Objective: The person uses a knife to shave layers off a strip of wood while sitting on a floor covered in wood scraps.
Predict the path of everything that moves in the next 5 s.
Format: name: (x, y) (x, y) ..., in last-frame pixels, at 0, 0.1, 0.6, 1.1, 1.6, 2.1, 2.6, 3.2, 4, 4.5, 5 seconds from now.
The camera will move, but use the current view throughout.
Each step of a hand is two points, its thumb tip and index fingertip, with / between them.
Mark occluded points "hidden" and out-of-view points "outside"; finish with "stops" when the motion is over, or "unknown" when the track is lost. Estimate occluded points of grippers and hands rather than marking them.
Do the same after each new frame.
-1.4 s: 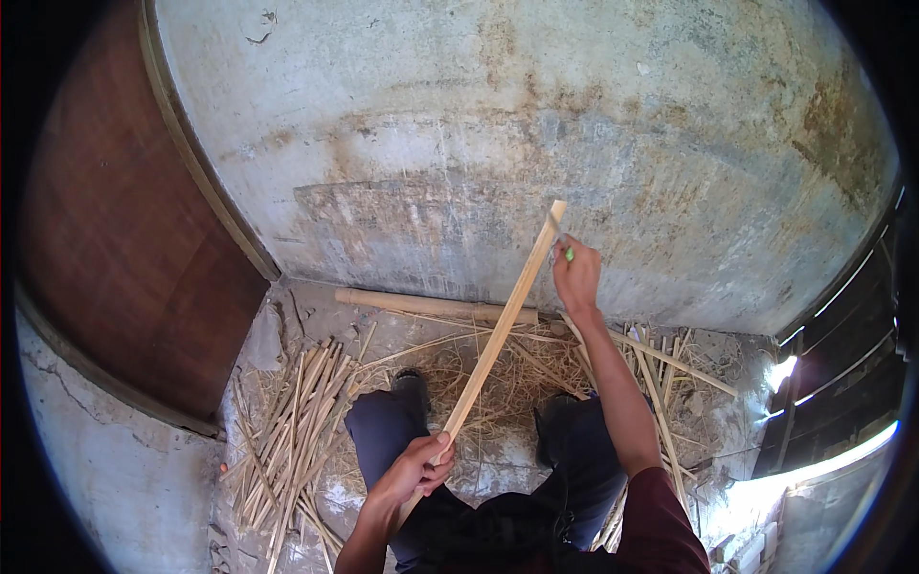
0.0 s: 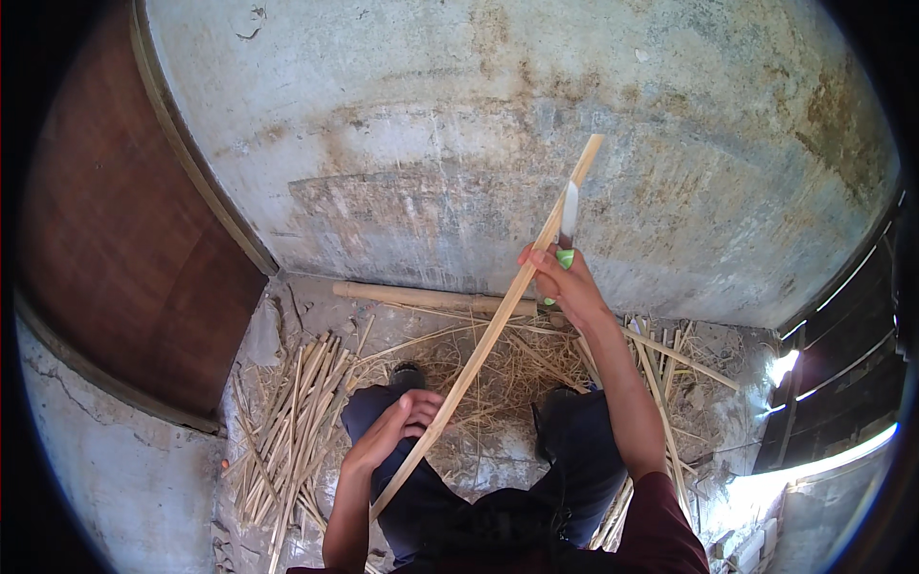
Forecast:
long pale wood strip: (488, 340) (497, 333) (529, 298) (462, 249) (474, 248) (467, 245) (463, 240) (463, 237) (471, 243) (487, 276) (499, 298)
green-handled knife: (566, 243) (579, 237) (609, 227) (481, 333) (456, 361) (456, 361) (454, 352) (455, 336) (456, 334) (540, 242) (539, 252)
left hand: (405, 392)/(439, 403) (407, 420)/(433, 418) (430, 447)/(425, 441) (429, 411)/(422, 402) (436, 396)/(432, 392) (437, 397)/(425, 396) (437, 392)/(425, 402) (437, 382)/(429, 395) (446, 378)/(436, 389) (442, 411)/(431, 423) (442, 431)/(424, 441)
right hand: (532, 251)/(522, 261) (546, 241)/(535, 249) (589, 222)/(562, 228) (490, 329)/(479, 326) (466, 350)/(464, 340) (462, 351)/(465, 335) (467, 340)/(466, 325) (464, 327)/(470, 316) (467, 326)/(467, 302) (551, 248)/(547, 248) (550, 253)/(549, 250)

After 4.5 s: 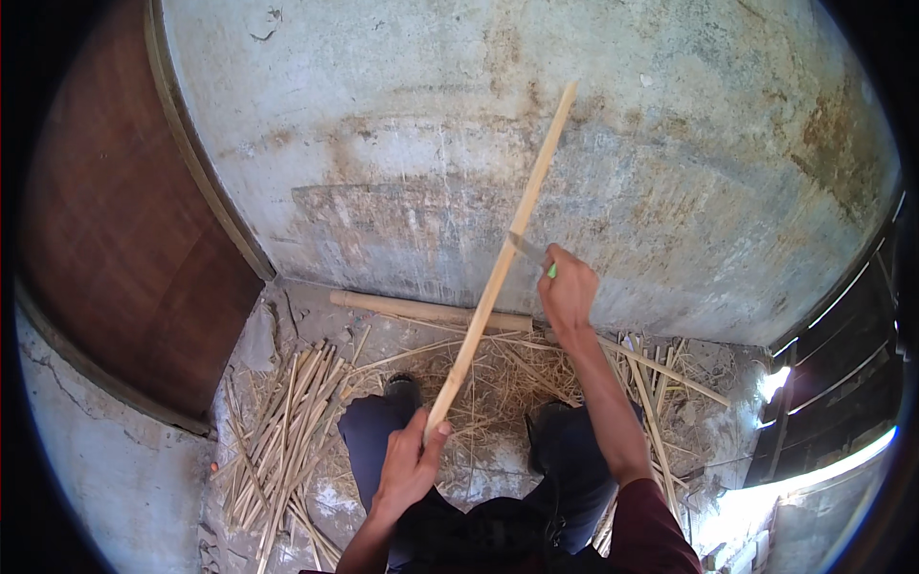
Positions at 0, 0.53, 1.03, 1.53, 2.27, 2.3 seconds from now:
long pale wood strip: (491, 291) (502, 313) (499, 342) (490, 387) (444, 264) (445, 257)
green-handled knife: (541, 260) (541, 269) (578, 246) (633, 235) (496, 316) (490, 323)
left hand: (444, 421)/(432, 432) (443, 440)/(425, 450) (428, 465)/(411, 468) (412, 488)/(393, 488) (405, 423)/(393, 437) (408, 417)/(396, 430)
right hand: (552, 267)/(548, 266) (552, 271)/(550, 268) (583, 254)/(581, 251) (625, 240)/(624, 237) (510, 304)/(510, 310) (498, 317)/(499, 317)

